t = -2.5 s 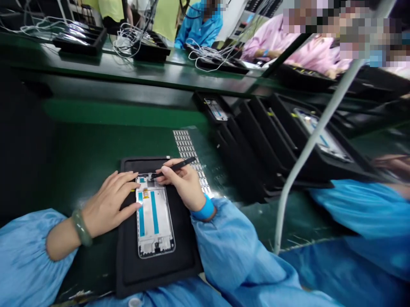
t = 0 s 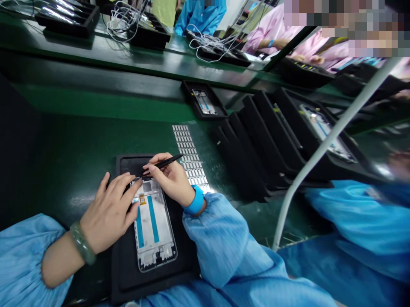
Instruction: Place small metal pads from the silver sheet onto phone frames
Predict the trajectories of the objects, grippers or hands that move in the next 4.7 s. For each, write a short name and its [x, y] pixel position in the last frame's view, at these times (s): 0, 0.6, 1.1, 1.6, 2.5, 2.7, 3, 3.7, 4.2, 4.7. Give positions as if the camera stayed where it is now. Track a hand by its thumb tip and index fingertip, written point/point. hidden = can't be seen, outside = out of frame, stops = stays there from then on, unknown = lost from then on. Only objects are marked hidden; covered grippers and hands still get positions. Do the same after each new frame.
black tweezers: [163, 165] [158, 168] [155, 171] [152, 175] [158, 168] [157, 168] [155, 170] [158, 166] [248, 165] [275, 189]
black tray with phone frame: [154, 223] [154, 223] [154, 223] [154, 223] [154, 223] [154, 223] [154, 223] [154, 223] [162, 226] [121, 121]
left hand: [136, 201]/[142, 182] [136, 201]/[142, 183] [136, 201]/[142, 182] [136, 201]/[142, 182] [136, 202]/[143, 183] [136, 202]/[143, 183] [136, 202]/[143, 184] [137, 202]/[142, 184] [197, 222]/[177, 200] [144, 125]/[141, 133]
right hand: [149, 166]/[151, 162] [146, 170]/[147, 168] [145, 172]/[143, 170] [144, 175]/[141, 172] [145, 171]/[145, 169] [145, 171]/[145, 169] [143, 173]/[142, 171] [146, 169]/[147, 168] [224, 156]/[223, 155] [253, 179]/[257, 178]

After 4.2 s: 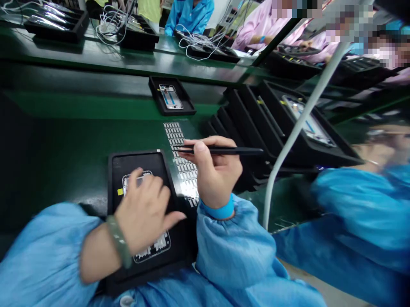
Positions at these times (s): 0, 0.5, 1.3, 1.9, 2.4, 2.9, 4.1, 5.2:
black tweezers: [219, 150] [254, 175] [232, 174] [222, 191] [219, 191] [219, 191] [220, 192] [226, 182]
black tray with phone frame: [146, 215] [109, 118] [69, 86] stops
black tray with phone frame: [171, 96] [171, 96] [168, 94] [157, 146] [141, 217] stops
left hand: [182, 210]/[164, 192] [130, 122]/[129, 130] [162, 112]/[158, 107] unknown
right hand: [197, 143]/[198, 143] [234, 167]/[238, 166] [218, 168]/[218, 169] [213, 189]/[213, 188] [209, 189]/[209, 188] [208, 190]/[208, 189] [211, 187]/[211, 189] [216, 176]/[212, 174]

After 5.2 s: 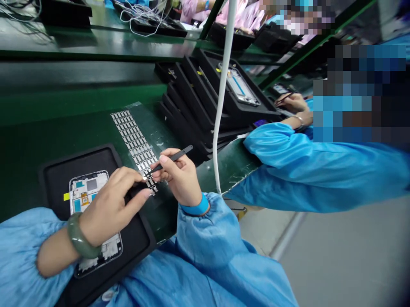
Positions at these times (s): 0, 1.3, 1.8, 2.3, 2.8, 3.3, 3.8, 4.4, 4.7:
black tweezers: [172, 159] [98, 161] [97, 163] [100, 156] [96, 161] [90, 166] [87, 168] [95, 163] [92, 164]
left hand: [146, 192]/[147, 184] [79, 212]/[78, 192] [78, 210]/[82, 188] [79, 207]/[84, 187] [79, 206]/[83, 183] [79, 206]/[82, 182] [78, 206]/[82, 182] [81, 212]/[84, 182] [83, 212]/[83, 181]
right hand: [160, 155]/[160, 155] [79, 166]/[87, 162] [79, 169]/[86, 163] [82, 161]/[87, 156] [79, 168]/[82, 162] [77, 170]/[77, 166] [76, 172]/[74, 167] [80, 169]/[79, 164] [78, 171]/[78, 167]

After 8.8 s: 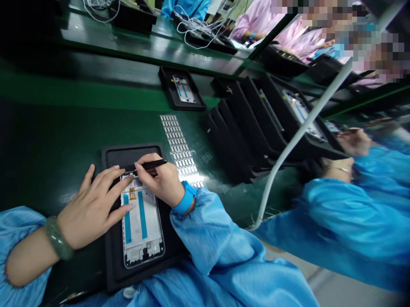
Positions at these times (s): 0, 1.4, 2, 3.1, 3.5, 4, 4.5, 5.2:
black tweezers: [149, 165] [220, 186] [216, 190] [250, 175] [242, 179] [231, 185] [185, 201] [173, 168]
black tray with phone frame: [142, 217] [86, 78] [25, 67] stops
black tray with phone frame: [183, 89] [183, 89] [183, 89] [183, 89] [167, 81] [132, 143] [139, 227] [138, 218]
left hand: [129, 205]/[133, 176] [119, 112]/[116, 93] [186, 226]/[197, 215] [172, 135]/[174, 124] [151, 99]/[148, 96] [97, 189]/[102, 179] [117, 262]/[121, 234] [124, 203]/[123, 178]
right hand: [136, 166]/[136, 165] [210, 183]/[208, 183] [206, 187]/[204, 185] [246, 170]/[240, 164] [233, 173]/[224, 168] [226, 179]/[215, 172] [176, 198]/[168, 189] [158, 167]/[155, 163]

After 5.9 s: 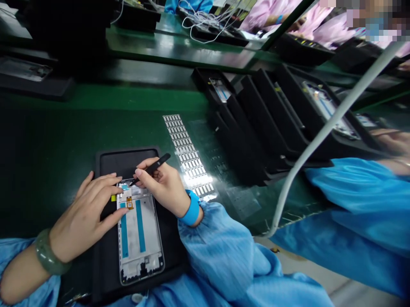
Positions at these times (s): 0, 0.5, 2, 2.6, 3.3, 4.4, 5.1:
left hand: [124, 211]/[123, 192] [123, 208]/[129, 189] [123, 205]/[130, 184] stops

